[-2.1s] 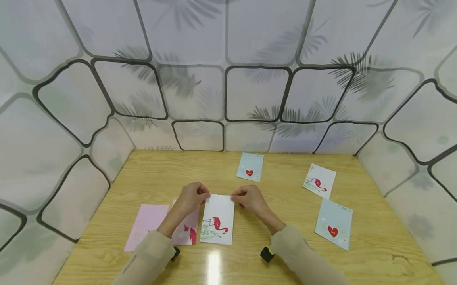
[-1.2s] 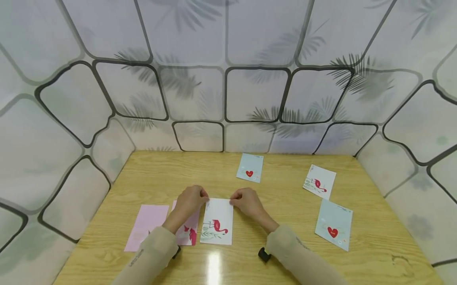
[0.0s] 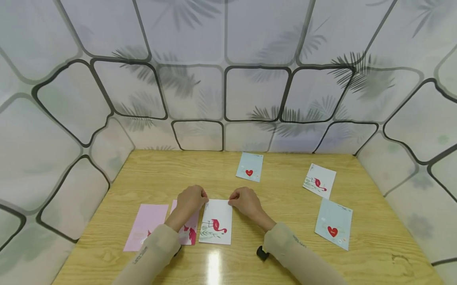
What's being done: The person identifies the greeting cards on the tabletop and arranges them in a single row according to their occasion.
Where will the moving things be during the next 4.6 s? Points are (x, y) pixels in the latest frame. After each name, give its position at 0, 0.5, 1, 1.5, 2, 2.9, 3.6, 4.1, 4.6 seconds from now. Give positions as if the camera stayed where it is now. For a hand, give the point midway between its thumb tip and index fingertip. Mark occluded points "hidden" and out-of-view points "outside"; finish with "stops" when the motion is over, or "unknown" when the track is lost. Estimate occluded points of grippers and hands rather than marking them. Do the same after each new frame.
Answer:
left hand: (206, 200) (209, 195) (222, 187) (244, 178) (269, 169) (296, 176) (299, 184) stops
right hand: (229, 202) (231, 198) (260, 190) (291, 184) (317, 173) (333, 170) (326, 173) (326, 173) (330, 168)

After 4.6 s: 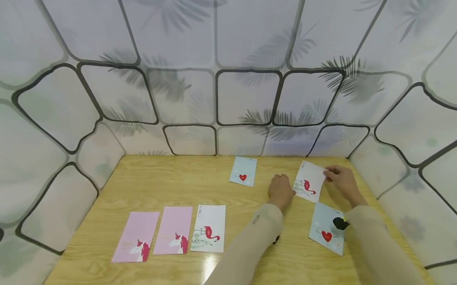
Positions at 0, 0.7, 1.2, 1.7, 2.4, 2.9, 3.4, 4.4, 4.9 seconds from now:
white flamingo card: (309, 181) (298, 180) (290, 187) (283, 189) (270, 196) (259, 208) (250, 217) (243, 226) (242, 227)
left hand: (290, 187) (284, 170) (283, 165) (277, 163) (261, 168) (248, 178) (241, 187) (234, 197) (233, 200)
right hand: (323, 170) (314, 167) (306, 170) (299, 170) (287, 173) (276, 182) (267, 190) (258, 200) (257, 203)

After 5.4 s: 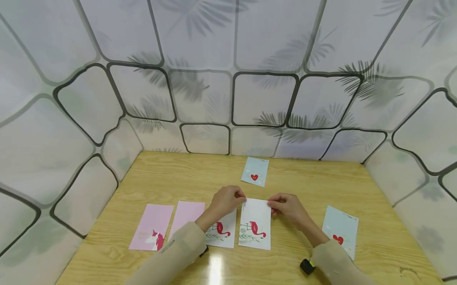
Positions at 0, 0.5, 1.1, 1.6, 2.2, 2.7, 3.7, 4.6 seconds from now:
left hand: (245, 199) (245, 202) (243, 204) (243, 205) (242, 203) (241, 204) (243, 202) (287, 193)
right hand: (267, 202) (267, 204) (265, 207) (265, 208) (264, 207) (264, 207) (267, 203) (330, 202)

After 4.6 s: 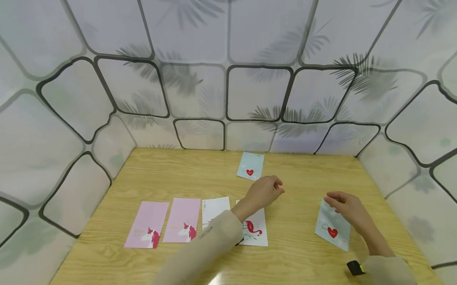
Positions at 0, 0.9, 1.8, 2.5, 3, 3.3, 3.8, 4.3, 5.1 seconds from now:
light blue heart card: (333, 225) (333, 224) (322, 225) (314, 216) (301, 207) (299, 207) (292, 212) (289, 220) (286, 221)
left hand: (282, 188) (312, 200) (314, 205) (312, 189) (298, 185) (291, 183) (278, 187) (273, 196) (271, 199)
right hand: (325, 196) (338, 207) (328, 206) (326, 197) (319, 188) (312, 184) (301, 188) (294, 195) (292, 199)

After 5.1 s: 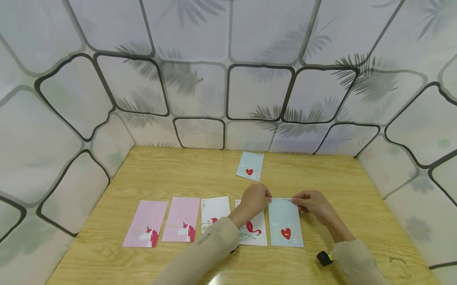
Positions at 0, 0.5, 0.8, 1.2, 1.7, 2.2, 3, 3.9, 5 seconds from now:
left hand: (270, 199) (269, 199) (268, 199) (267, 200) (267, 200) (268, 200) (260, 189) (233, 157) (242, 167)
right hand: (291, 199) (289, 201) (289, 202) (289, 203) (289, 204) (289, 203) (290, 195) (280, 164) (263, 157)

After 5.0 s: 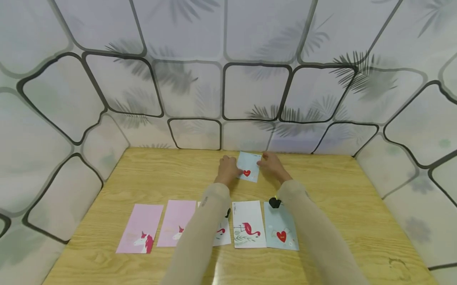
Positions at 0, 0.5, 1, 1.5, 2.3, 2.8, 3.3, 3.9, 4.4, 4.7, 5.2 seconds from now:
light blue heart card: (248, 167) (248, 165) (248, 162) (260, 161) (285, 177) (299, 187) (311, 198) (322, 211) (326, 220) (326, 224) (322, 228)
left hand: (239, 167) (239, 168) (239, 152) (248, 147) (271, 158) (285, 167) (296, 175) (304, 188) (307, 196) (306, 200) (302, 203)
right hand: (260, 157) (256, 158) (259, 154) (271, 147) (299, 159) (312, 169) (325, 176) (331, 188) (333, 196) (331, 200) (328, 206)

